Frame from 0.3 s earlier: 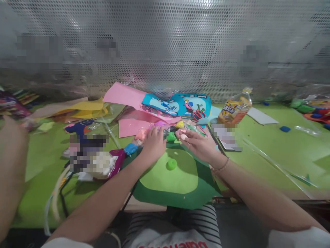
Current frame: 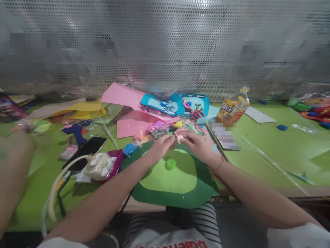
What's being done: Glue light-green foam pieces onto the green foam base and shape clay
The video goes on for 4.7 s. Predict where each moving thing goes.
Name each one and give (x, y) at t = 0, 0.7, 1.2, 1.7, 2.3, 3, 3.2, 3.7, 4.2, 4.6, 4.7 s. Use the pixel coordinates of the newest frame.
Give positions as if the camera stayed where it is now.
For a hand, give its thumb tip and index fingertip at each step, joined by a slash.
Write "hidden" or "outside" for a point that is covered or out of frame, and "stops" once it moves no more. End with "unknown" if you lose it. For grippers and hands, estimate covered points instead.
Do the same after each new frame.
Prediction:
pale pink clay lump: (179, 138) (175, 141) (179, 139) (176, 138) (174, 141) (179, 142) (175, 145) (179, 143) (176, 139) (180, 142) (181, 143)
left hand: (175, 137)/(177, 139) (179, 141)/(178, 141) (179, 143)/(181, 139) (176, 138)/(174, 138) (177, 140)/(176, 140) (181, 143)/(182, 142) (178, 143)/(179, 144) (177, 137)/(182, 140) (173, 139)/(175, 139) (180, 142)/(184, 142) (183, 146)/(185, 144)
right hand: (180, 140)/(177, 138) (177, 142)/(178, 141) (177, 141)/(176, 135) (183, 135)/(180, 136) (175, 146)/(172, 138) (178, 144)/(173, 138) (177, 144)/(173, 142) (178, 147)/(174, 135) (184, 134)/(180, 133) (176, 147)/(172, 138) (176, 145)/(172, 142)

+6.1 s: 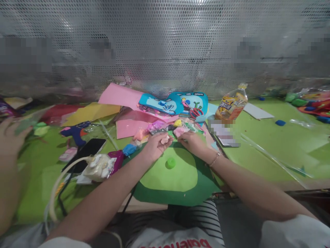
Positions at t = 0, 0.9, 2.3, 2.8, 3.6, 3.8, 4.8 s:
pale pink clay lump: (165, 140) (175, 137) (170, 136) (175, 137) (171, 138) (167, 139) (161, 139)
left hand: (169, 135)/(168, 134) (174, 136)/(178, 130) (168, 130)/(174, 130) (178, 141)/(180, 132) (171, 131)/(173, 136) (170, 135)/(169, 136) (161, 131)/(162, 135)
right hand: (179, 140)/(178, 143) (183, 136)/(179, 134) (183, 135)/(181, 134) (187, 136)/(185, 136) (182, 144)/(181, 144) (180, 145)/(180, 147) (180, 120)/(181, 118)

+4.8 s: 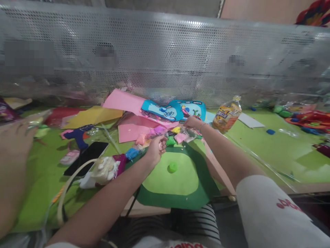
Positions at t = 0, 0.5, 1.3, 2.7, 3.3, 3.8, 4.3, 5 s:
bag of yellow clay: (176, 130) (176, 133) (175, 142) stops
left hand: (164, 136)/(165, 140) (165, 134)/(165, 139) (174, 139)/(173, 140) (177, 143)/(172, 149) (172, 141)/(169, 147) (173, 141)/(170, 148) (173, 141)/(170, 147) (174, 142)/(173, 149)

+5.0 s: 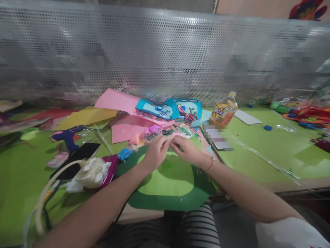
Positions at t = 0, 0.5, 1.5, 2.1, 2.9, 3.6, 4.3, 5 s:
pale pink clay lump: hidden hidden hidden hidden (167, 144) (170, 138) (170, 142) (173, 143)
bag of yellow clay: (169, 141) (168, 141) (163, 140) (143, 130) (140, 128) stops
left hand: (167, 141)/(166, 148) (166, 143)/(163, 149) (170, 140)/(166, 137) (149, 129)/(146, 133) (162, 132)/(172, 128) (171, 139)/(171, 138) (170, 138)/(169, 144) (173, 141)/(172, 145)
right hand: (171, 145)/(176, 151) (176, 142)/(173, 145) (176, 136)/(176, 137) (178, 132)/(177, 133) (168, 147)/(169, 144) (171, 142)/(169, 134) (172, 140)/(171, 140) (171, 144)/(169, 143)

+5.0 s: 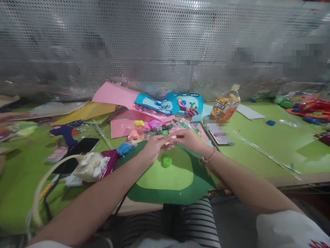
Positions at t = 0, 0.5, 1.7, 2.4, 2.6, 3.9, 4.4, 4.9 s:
pale pink clay lump: (173, 138) (169, 138) (172, 135) (174, 135) (172, 138) (168, 139) (164, 136) (161, 134)
red-handled scissors: (191, 112) (191, 112) (191, 112) (191, 112) (191, 112) (153, 91) (116, 108) outside
left hand: (172, 136)/(172, 140) (166, 129)/(174, 132) (166, 130)/(174, 135) (176, 139)/(178, 138) (177, 140)/(179, 141) (173, 143)/(172, 140) (172, 138)/(169, 137) (163, 129)/(167, 128)
right hand: (170, 139)/(168, 138) (169, 145)/(163, 130) (174, 134)/(173, 123) (173, 137)/(170, 131) (171, 140)/(170, 144) (158, 97)/(160, 98) (129, 112)/(128, 112) (167, 137)/(160, 132)

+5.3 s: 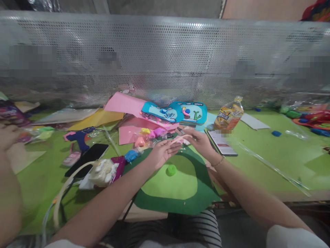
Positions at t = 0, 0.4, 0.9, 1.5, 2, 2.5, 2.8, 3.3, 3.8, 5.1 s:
pale pink clay lump: (178, 139) (173, 149) (176, 146) (176, 145) (177, 140) (176, 146) (179, 140) (177, 146) (178, 144) (175, 145)
left hand: (172, 143)/(176, 142) (174, 145)/(179, 147) (174, 142)/(177, 150) (175, 145)/(176, 147) (174, 141)/(178, 142) (177, 145)/(179, 146) (175, 145)/(179, 144) (181, 148)/(183, 151) (181, 158)/(184, 147) (177, 144)/(179, 148)
right hand: (185, 138)/(181, 132) (173, 154)/(167, 140) (175, 148)/(172, 145) (176, 145)/(177, 145) (176, 147)/(174, 136) (175, 149)/(170, 143) (185, 136)/(184, 136) (176, 147)/(173, 148) (177, 148)/(174, 139) (176, 147)/(174, 147)

